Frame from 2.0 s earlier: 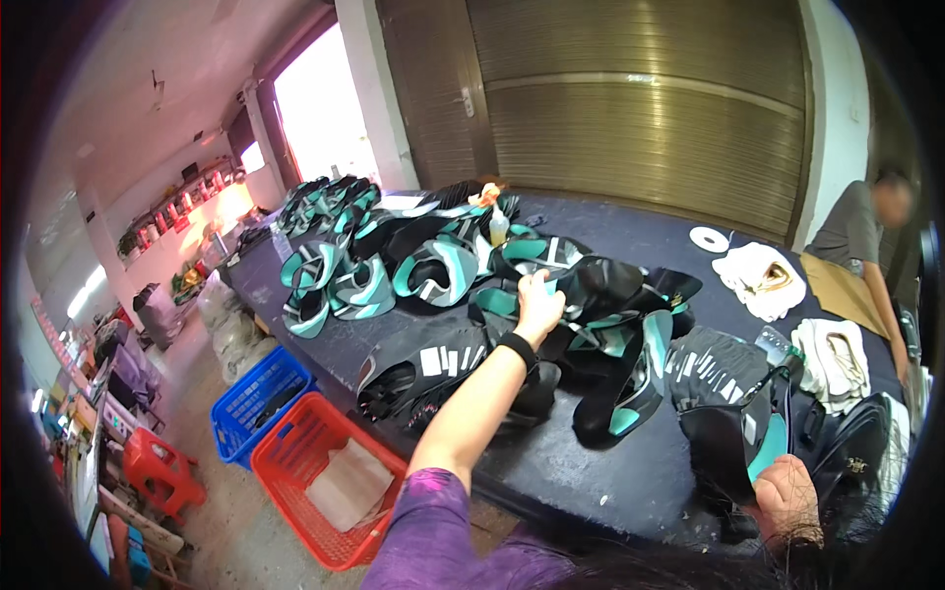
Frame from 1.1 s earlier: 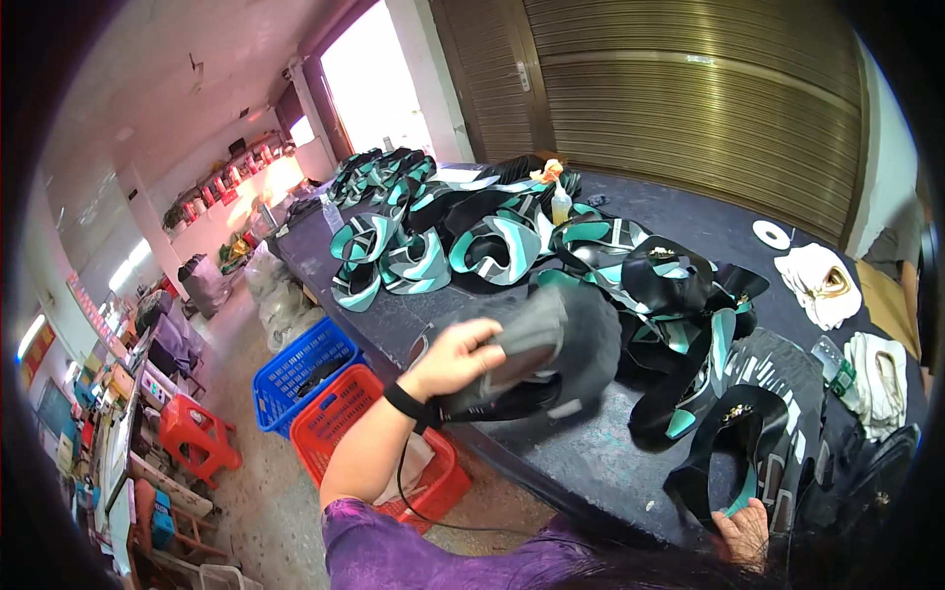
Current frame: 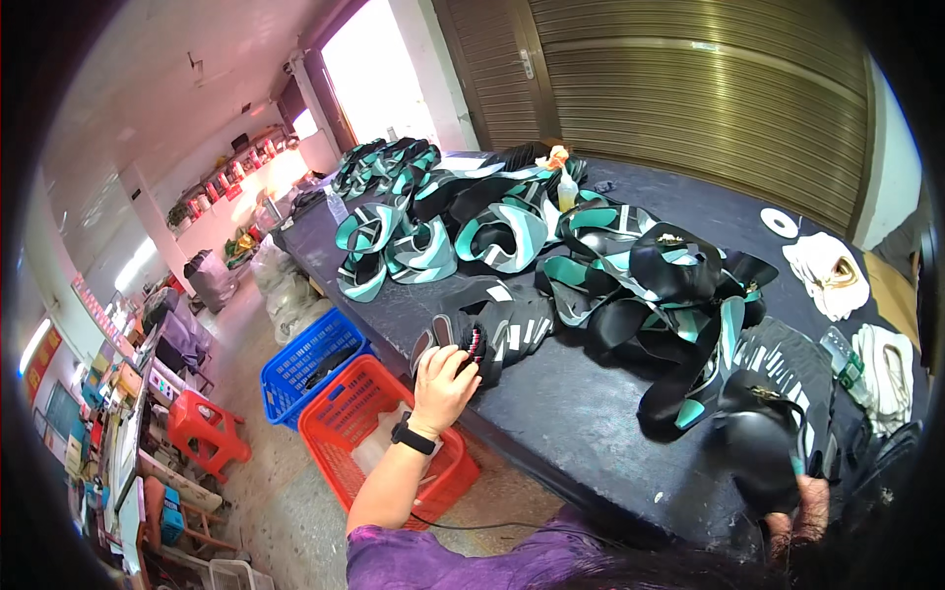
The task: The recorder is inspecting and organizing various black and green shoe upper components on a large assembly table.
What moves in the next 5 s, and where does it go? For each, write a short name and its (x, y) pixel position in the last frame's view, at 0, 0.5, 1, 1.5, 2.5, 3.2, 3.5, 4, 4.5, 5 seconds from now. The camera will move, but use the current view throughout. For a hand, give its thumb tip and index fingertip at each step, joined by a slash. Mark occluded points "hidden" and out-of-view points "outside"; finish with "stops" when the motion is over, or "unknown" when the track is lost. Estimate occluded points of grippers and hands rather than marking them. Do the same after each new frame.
black shoe upper with gold buckle: (758, 442) (848, 437) (713, 421) (593, 411) (582, 423) (571, 428) (562, 428) (555, 423) stops
single dark shoe lining with striped tab: hidden (486, 312) (584, 403) (599, 465) (584, 444) (569, 448) (559, 442) (555, 442) hidden hidden
left hand: (476, 383)/(474, 366) (479, 288)/(482, 301) (606, 480)/(611, 455) (520, 395)/(549, 383) (587, 524)/(592, 477) (563, 514)/(560, 494) (555, 506)/(555, 488) (553, 490)/(558, 470) (553, 486)/(558, 465) (558, 483)/(558, 471)
right hand: (771, 515)/(795, 478) (880, 470)/(889, 430) (738, 521)/(771, 456) (623, 550)/(595, 539) (609, 489)/(611, 478) (592, 513)/(580, 491) (578, 510)/(568, 485) (569, 503)/(568, 471) stops

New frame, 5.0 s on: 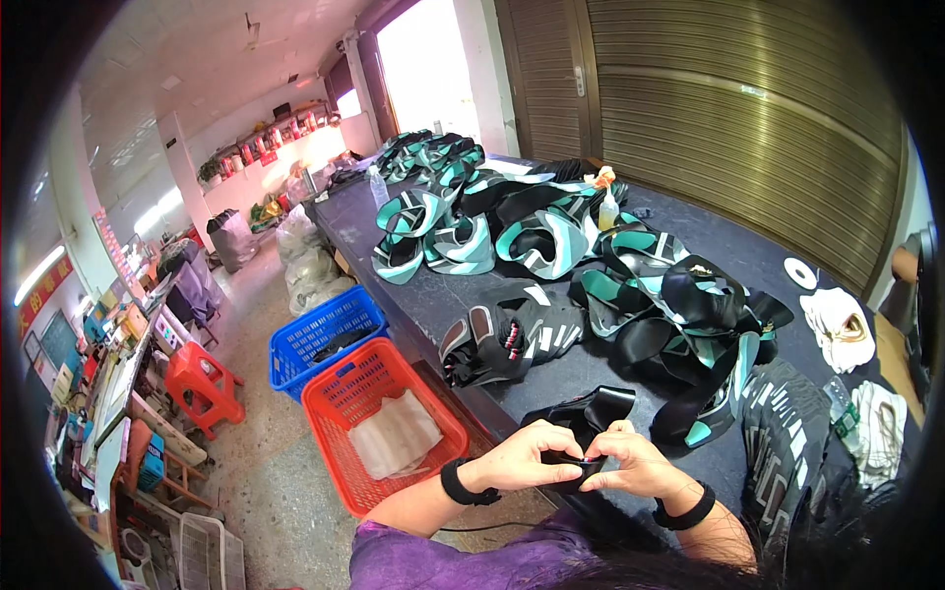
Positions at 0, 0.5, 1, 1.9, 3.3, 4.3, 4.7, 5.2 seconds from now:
black shoe upper with gold buckle: (585, 417) (586, 420) (578, 429) (618, 465) (623, 487) (638, 485) (679, 474) (683, 469)
single dark shoe lining with striped tab: hidden hidden hidden hidden hidden (615, 504) (665, 508) (682, 493)
left hand: (579, 477)/(579, 466) (579, 476)/(578, 468) (565, 523)/(554, 504) (565, 536)/(562, 528) (564, 510)/(539, 513) (578, 559)/(562, 552) (611, 575)/(628, 564) (648, 558)/(645, 552)
right hand: (583, 496)/(585, 463) (586, 479)/(588, 463) (571, 501)/(576, 485) (611, 487)/(597, 483) (659, 485)/(639, 472) (668, 493)/(657, 484) (720, 492)/(744, 467) (654, 583)/(657, 573)

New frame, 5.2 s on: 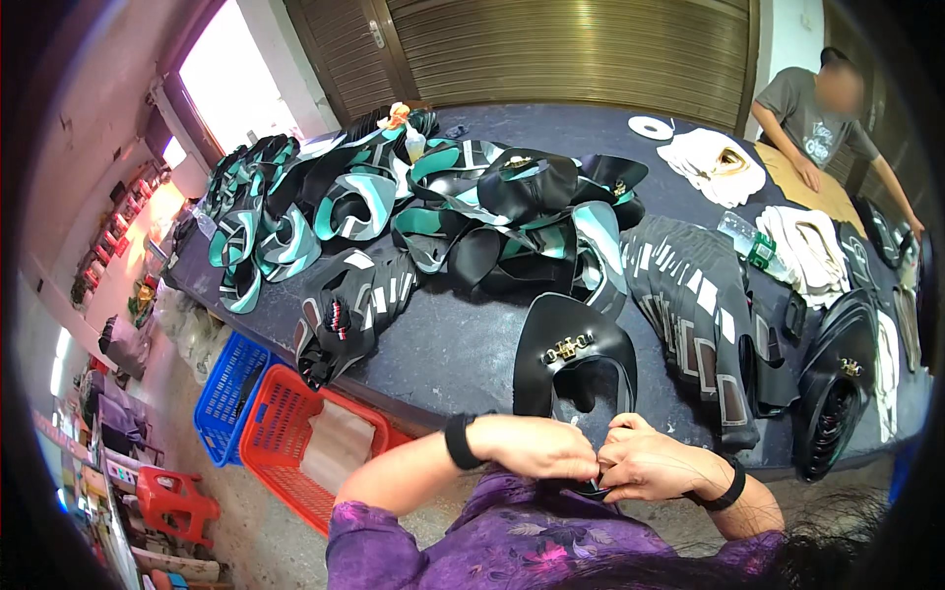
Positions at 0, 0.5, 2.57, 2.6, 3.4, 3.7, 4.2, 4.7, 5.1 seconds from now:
black shoe upper with gold buckle: (574, 376) (578, 376) (602, 397) (603, 399) (576, 413) (572, 413) (575, 412) (599, 407) (605, 406)
single dark shoe lining with striped tab: (588, 401) (596, 402) hidden hidden hidden hidden (581, 469) (588, 493) (589, 502)
left hand: (582, 486)/(578, 478) (588, 468)/(596, 466) (558, 424)/(548, 382) (553, 428)/(558, 403) (538, 408)/(574, 415) (545, 416)/(565, 410) (525, 423)/(543, 395) (549, 404)/(570, 370) (557, 401)/(574, 366)
right hand: (609, 504)/(607, 492) (612, 504)/(609, 493) (603, 469)/(606, 447) (602, 472)/(601, 444) (581, 494)/(589, 442) (576, 496)/(580, 450) (642, 449)/(658, 384) (651, 426)/(628, 384) (667, 397)/(642, 387)

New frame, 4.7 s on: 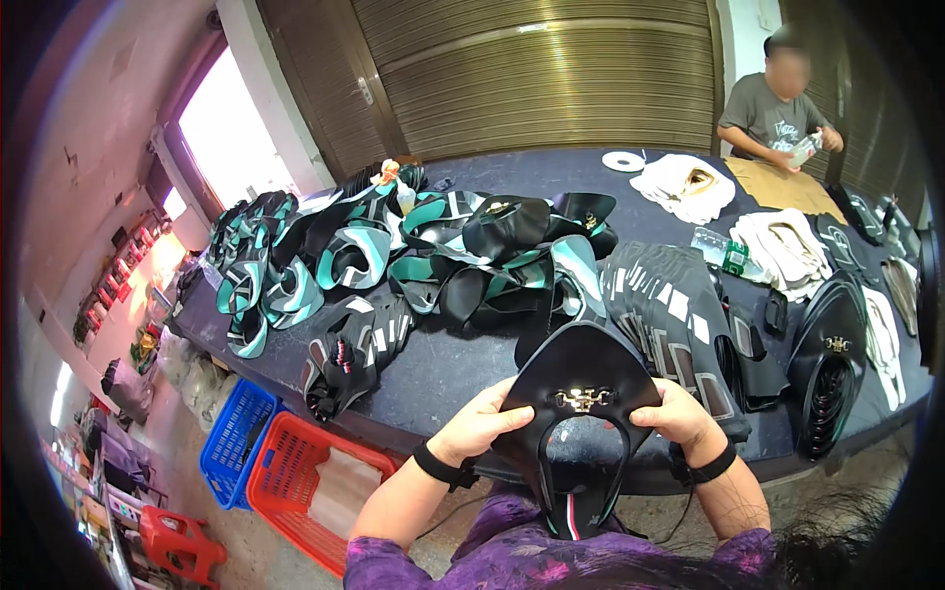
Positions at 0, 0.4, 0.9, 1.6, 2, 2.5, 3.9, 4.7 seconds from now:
black shoe upper with gold buckle: (580, 413) (587, 412) (601, 418) (577, 418) stops
single dark shoe lining with striped tab: (579, 494) (581, 503) (584, 512) (573, 442) (565, 444) (564, 438) (574, 446) (575, 447)
left hand: (533, 413)/(551, 382) (539, 409)/(554, 378) (554, 414)/(573, 381) (529, 449)/(553, 424) (542, 473)/(557, 429) (545, 462)/(560, 424) (518, 474)/(556, 431) (556, 476)/(580, 452)
right hand: (631, 424)/(608, 392) (646, 398)/(622, 394) (659, 426)/(626, 418) (627, 464)/(608, 433) (589, 475)/(571, 434) (586, 447)/(571, 429) (569, 493)/(545, 473) (600, 470)/(604, 426)

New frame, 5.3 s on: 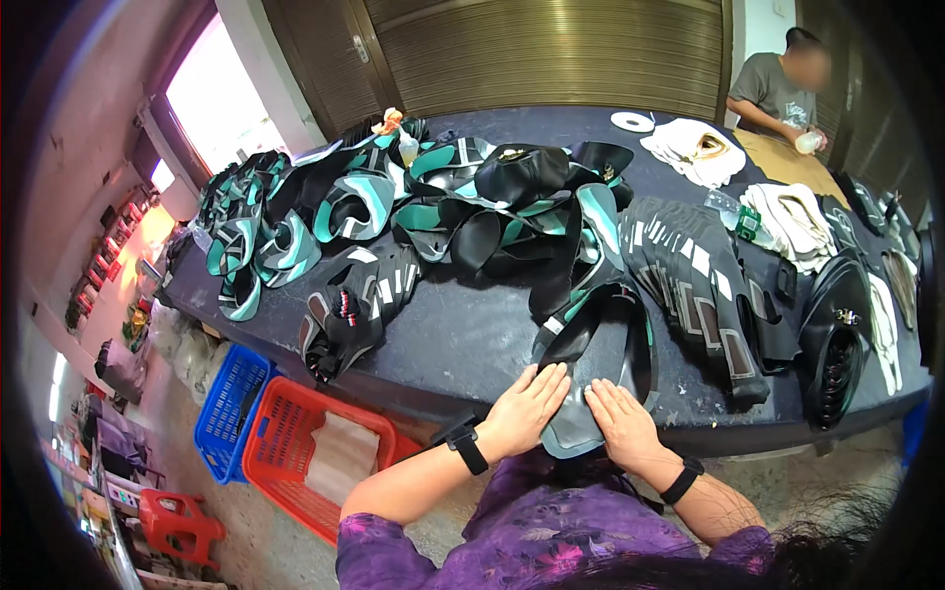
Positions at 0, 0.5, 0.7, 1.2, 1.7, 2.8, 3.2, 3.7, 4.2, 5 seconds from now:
black shoe upper with gold buckle: (588, 376) (628, 384) (631, 380) (630, 381) (622, 390) (575, 317) (547, 345) (528, 363) (577, 371) (597, 361)
single dark shoe lining with striped tab: (579, 406) (624, 402) (635, 388) (626, 383) (613, 395) (578, 303) (525, 325) (497, 347) hidden hidden
left hand: (547, 419)/(568, 380) (583, 383)/(616, 368) (570, 402)/(605, 368) (587, 411)/(613, 390) (561, 432)/(591, 395) (532, 412)/(543, 400) (551, 434)/(577, 391) (547, 423)/(563, 374) (570, 327)/(549, 309) (606, 500)/(593, 490)
right hand: (604, 427)/(590, 394) (683, 435)/(677, 432) (698, 419)/(693, 400) (615, 441)/(631, 383) (633, 453)/(618, 411) (562, 411)/(566, 396) (629, 435)/(630, 418) (597, 411)/(599, 401) (604, 409)/(592, 396) (642, 384)/(631, 374)

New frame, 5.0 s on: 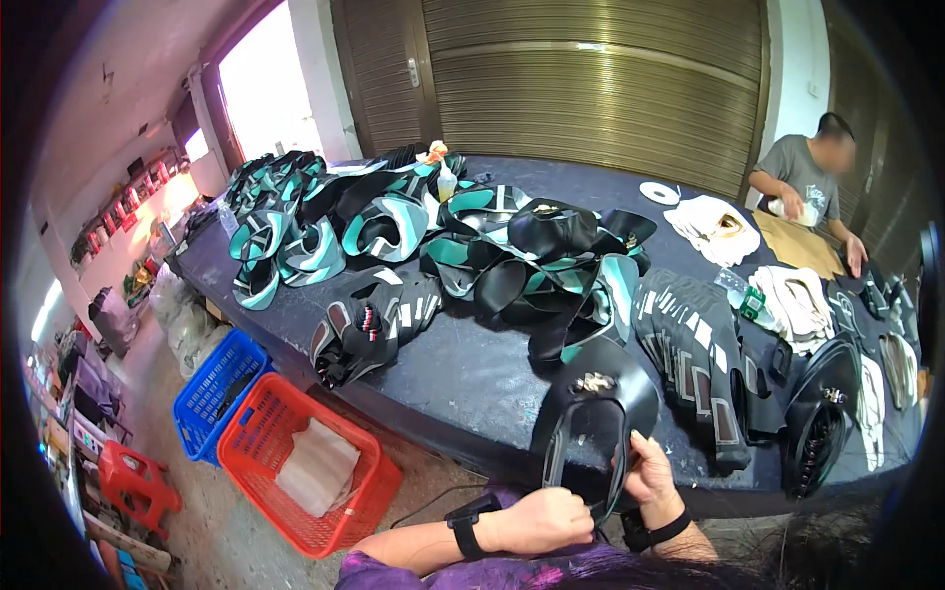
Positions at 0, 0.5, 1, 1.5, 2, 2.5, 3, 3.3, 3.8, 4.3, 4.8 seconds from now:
black shoe upper with gold buckle: (595, 413) (619, 428) (616, 421) (618, 425) (621, 426) (633, 419) (634, 405) (635, 429) (641, 438) (646, 434) (686, 431)
left hand: (585, 541)/(574, 530) (582, 556)/(588, 545) (578, 399)/(601, 404) (579, 415)/(599, 397) (611, 416)/(628, 391) (627, 418)/(644, 392) (632, 351)/(632, 321) (642, 439)/(650, 438) (669, 427)/(665, 444) (668, 427)/(648, 446) (679, 470)/(668, 466)
right hand: (633, 439)/(624, 430) (670, 428)/(664, 420) (676, 416)/(662, 402) (671, 414)/(661, 400) (668, 413)/(655, 405) (664, 415)/(653, 404) (691, 411)/(664, 408) (690, 448)/(664, 444) (682, 463)/(667, 446) (658, 480)/(659, 457) (696, 476)/(697, 465)

